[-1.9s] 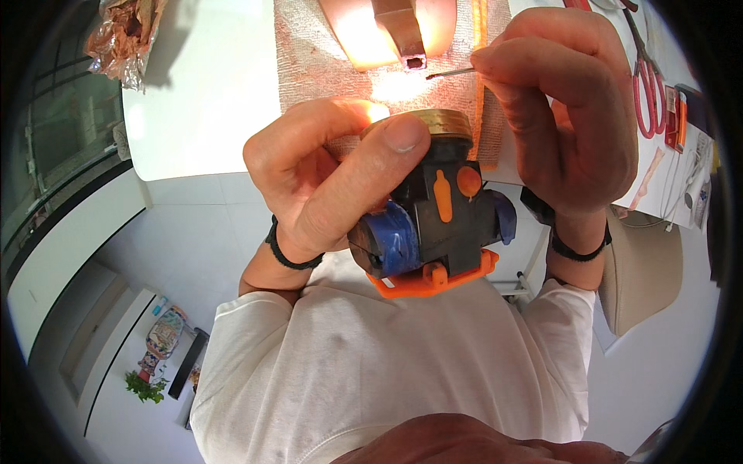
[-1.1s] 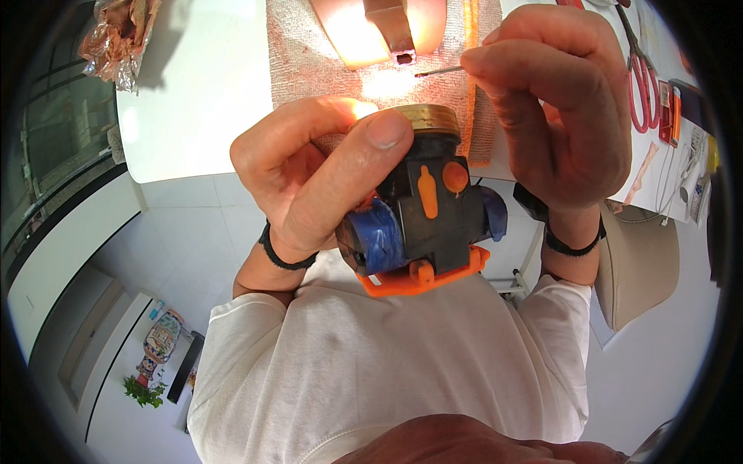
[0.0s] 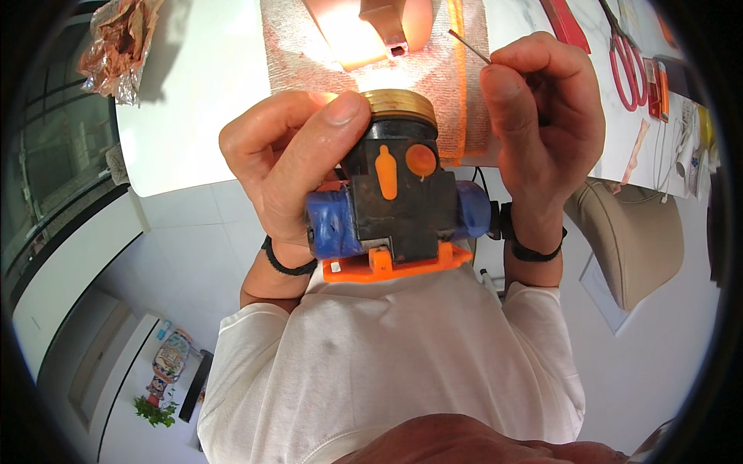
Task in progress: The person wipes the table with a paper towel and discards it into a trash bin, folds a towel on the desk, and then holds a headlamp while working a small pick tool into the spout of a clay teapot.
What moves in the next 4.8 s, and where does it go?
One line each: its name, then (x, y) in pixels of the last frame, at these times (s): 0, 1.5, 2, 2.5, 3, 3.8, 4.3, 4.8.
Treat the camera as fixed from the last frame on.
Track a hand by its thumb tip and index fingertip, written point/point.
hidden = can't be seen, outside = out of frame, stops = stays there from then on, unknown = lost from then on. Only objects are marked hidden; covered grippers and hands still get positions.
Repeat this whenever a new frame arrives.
black, orange and blue headlamp: (396, 189) (389, 200) (393, 216) (396, 226) (374, 221) (353, 207) (335, 202) (340, 198)
thin metal pick with black handle: (497, 68) (523, 100) (542, 97) (555, 109) (537, 127) (455, 152) (415, 125) (411, 126)
left hand: (408, 165)/(338, 94) (384, 140)/(354, 102) (426, 184)/(357, 123) (440, 222)/(347, 131) (396, 183)/(330, 134) (349, 158)/(307, 124) (337, 157)/(294, 117) (342, 152)/(301, 118)
right hand: (496, 78)/(510, 54) (496, 77)/(513, 61) (521, 86)/(533, 79) (541, 95)/(539, 87) (528, 127)/(522, 98) (422, 143)/(442, 121) (386, 117)/(391, 96) (369, 120)/(394, 97)

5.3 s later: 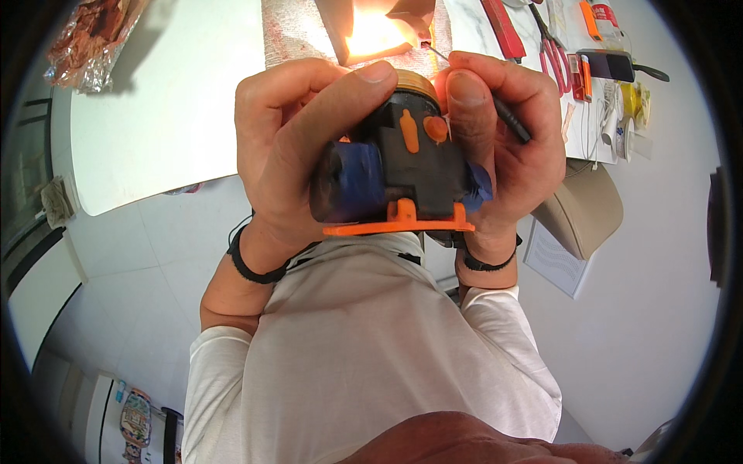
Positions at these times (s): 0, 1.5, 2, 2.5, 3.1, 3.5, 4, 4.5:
black, orange and blue headlamp: (403, 157) (396, 175) (397, 176) (396, 179) (398, 178) (411, 168) (434, 156) (449, 154)
thin metal pick with black handle: (482, 88) (499, 109) (494, 109) (497, 115) (500, 105) (525, 98) (522, 81) (529, 78)
left hand: (385, 122)/(388, 68) (407, 163)/(382, 66) (407, 160)/(379, 70) (416, 162)/(390, 82) (419, 173)/(395, 82) (431, 168)/(408, 70) (438, 125)/(441, 69) (441, 146)/(459, 50)
right hand: (450, 78)/(463, 62) (499, 100)/(483, 72) (479, 100)/(478, 75) (469, 102)/(478, 82) (511, 91)/(483, 68) (558, 94)/(516, 66) (546, 79)/(509, 57) (547, 78)/(511, 54)

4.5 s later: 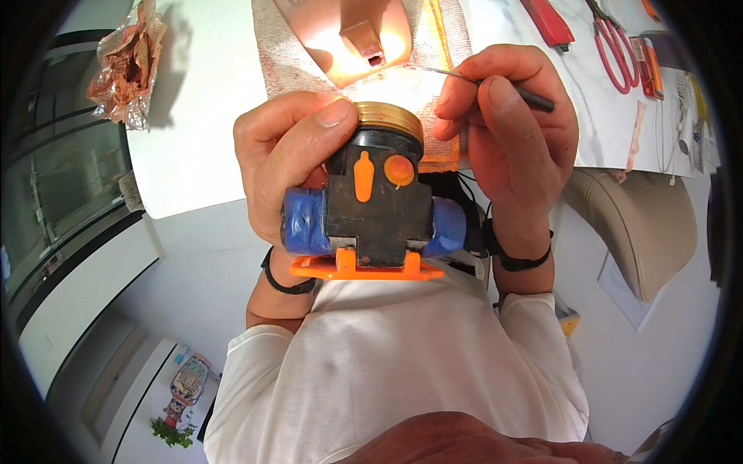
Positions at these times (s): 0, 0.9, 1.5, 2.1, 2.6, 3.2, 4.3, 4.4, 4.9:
black, orange and blue headlamp: (374, 194) (396, 194) (392, 195) (370, 206) (364, 205) (359, 206) stops
thin metal pick with black handle: (483, 85) (497, 83) (488, 89) (466, 110) (446, 101) (451, 108) (423, 113) stops
left hand: (404, 175)/(329, 99) (387, 136)/(356, 85) (386, 144)/(321, 99) (380, 178)/(314, 116) (373, 181)/(299, 126) (387, 187)/(296, 116) (349, 158)/(303, 118) (353, 159)/(301, 112) (355, 158)/(310, 112)
right hand: (505, 78)/(460, 57) (512, 83)/(476, 54) (506, 94)/(474, 60) (479, 114)/(455, 76) (468, 111)/(434, 71) (455, 121)/(446, 77) (410, 119)/(406, 95) (407, 118)/(405, 95) (405, 107)/(396, 87)

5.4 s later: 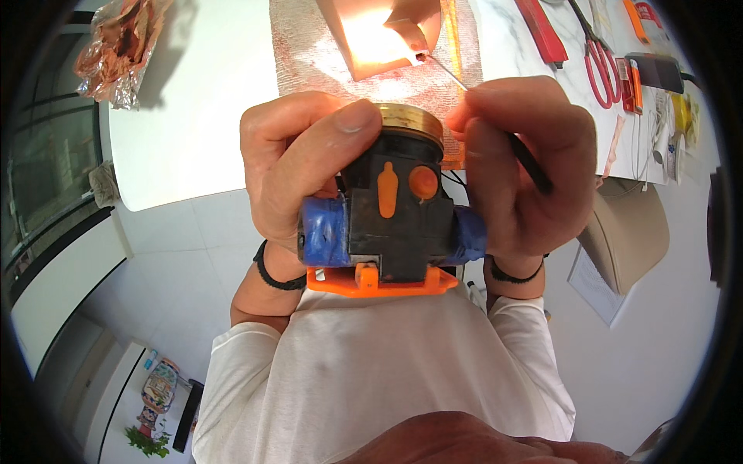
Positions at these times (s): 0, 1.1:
black, orange and blue headlamp: (394, 202) (443, 218)
thin metal pick with black handle: (493, 115) (581, 63)
left hand: (397, 164)/(351, 96) (474, 180)/(450, 102)
right hand: (486, 117)/(492, 96) (571, 60)/(575, 51)

